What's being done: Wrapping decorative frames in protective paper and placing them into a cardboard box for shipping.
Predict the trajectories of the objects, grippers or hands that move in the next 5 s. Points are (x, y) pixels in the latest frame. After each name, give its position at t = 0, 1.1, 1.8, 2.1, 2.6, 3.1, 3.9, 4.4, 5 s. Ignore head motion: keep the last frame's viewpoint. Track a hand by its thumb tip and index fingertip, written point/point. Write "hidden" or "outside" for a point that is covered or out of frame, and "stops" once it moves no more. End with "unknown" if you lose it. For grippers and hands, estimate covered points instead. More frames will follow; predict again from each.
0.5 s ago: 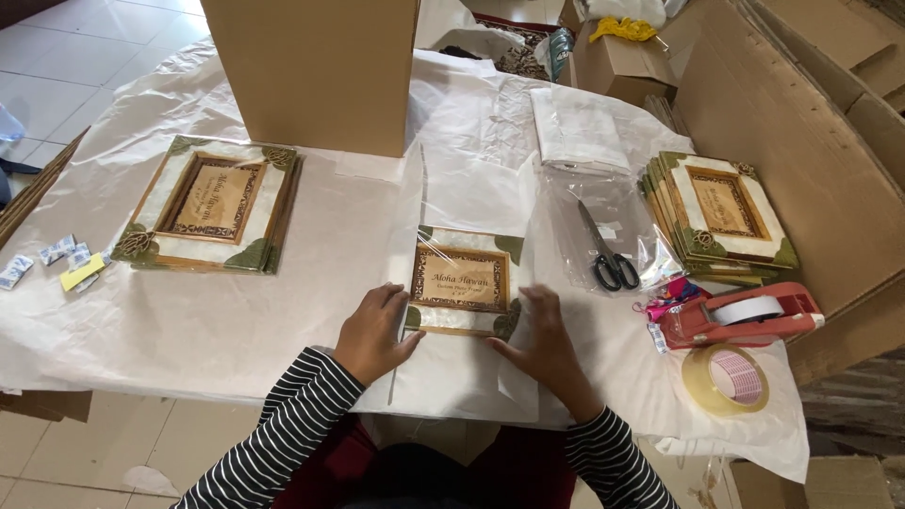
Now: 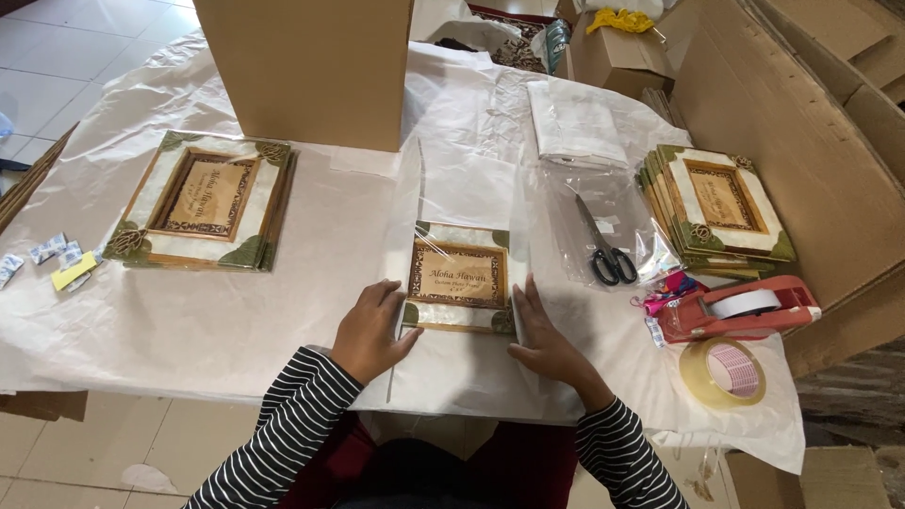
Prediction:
left hand: (419, 332)/(404, 296) (426, 333)/(406, 299) (407, 334)/(406, 301) (402, 335)/(407, 301) (403, 335)/(410, 304) (400, 315)/(411, 293) (409, 318)/(417, 243) (407, 321)/(418, 242) (397, 331)/(401, 322)
right hand: (510, 352)/(516, 287) (508, 353)/(506, 303) (508, 355)/(504, 301) (507, 355)/(503, 302) (507, 356)/(502, 303) (506, 358)/(503, 305) (507, 334)/(504, 310) (523, 329)/(504, 308) (509, 343)/(516, 336)

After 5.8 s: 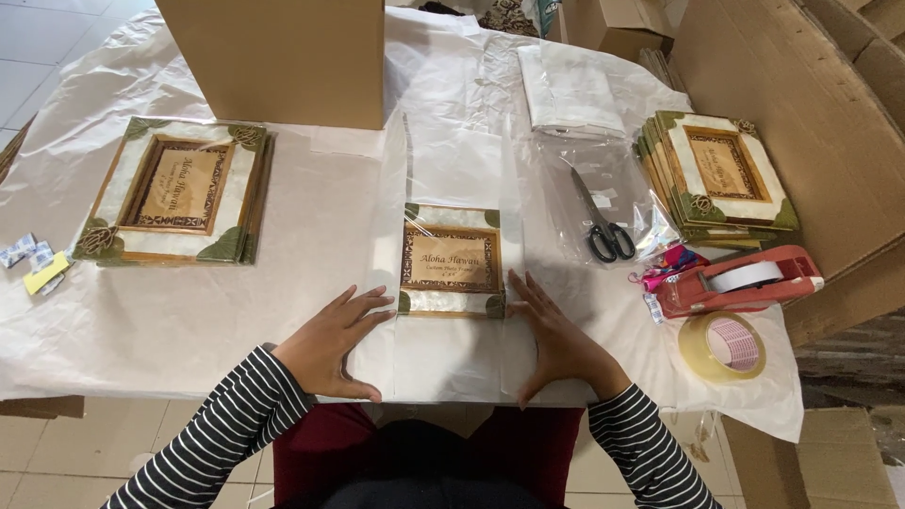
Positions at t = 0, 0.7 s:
left hand: (389, 404)/(394, 316) (359, 431)/(392, 312)

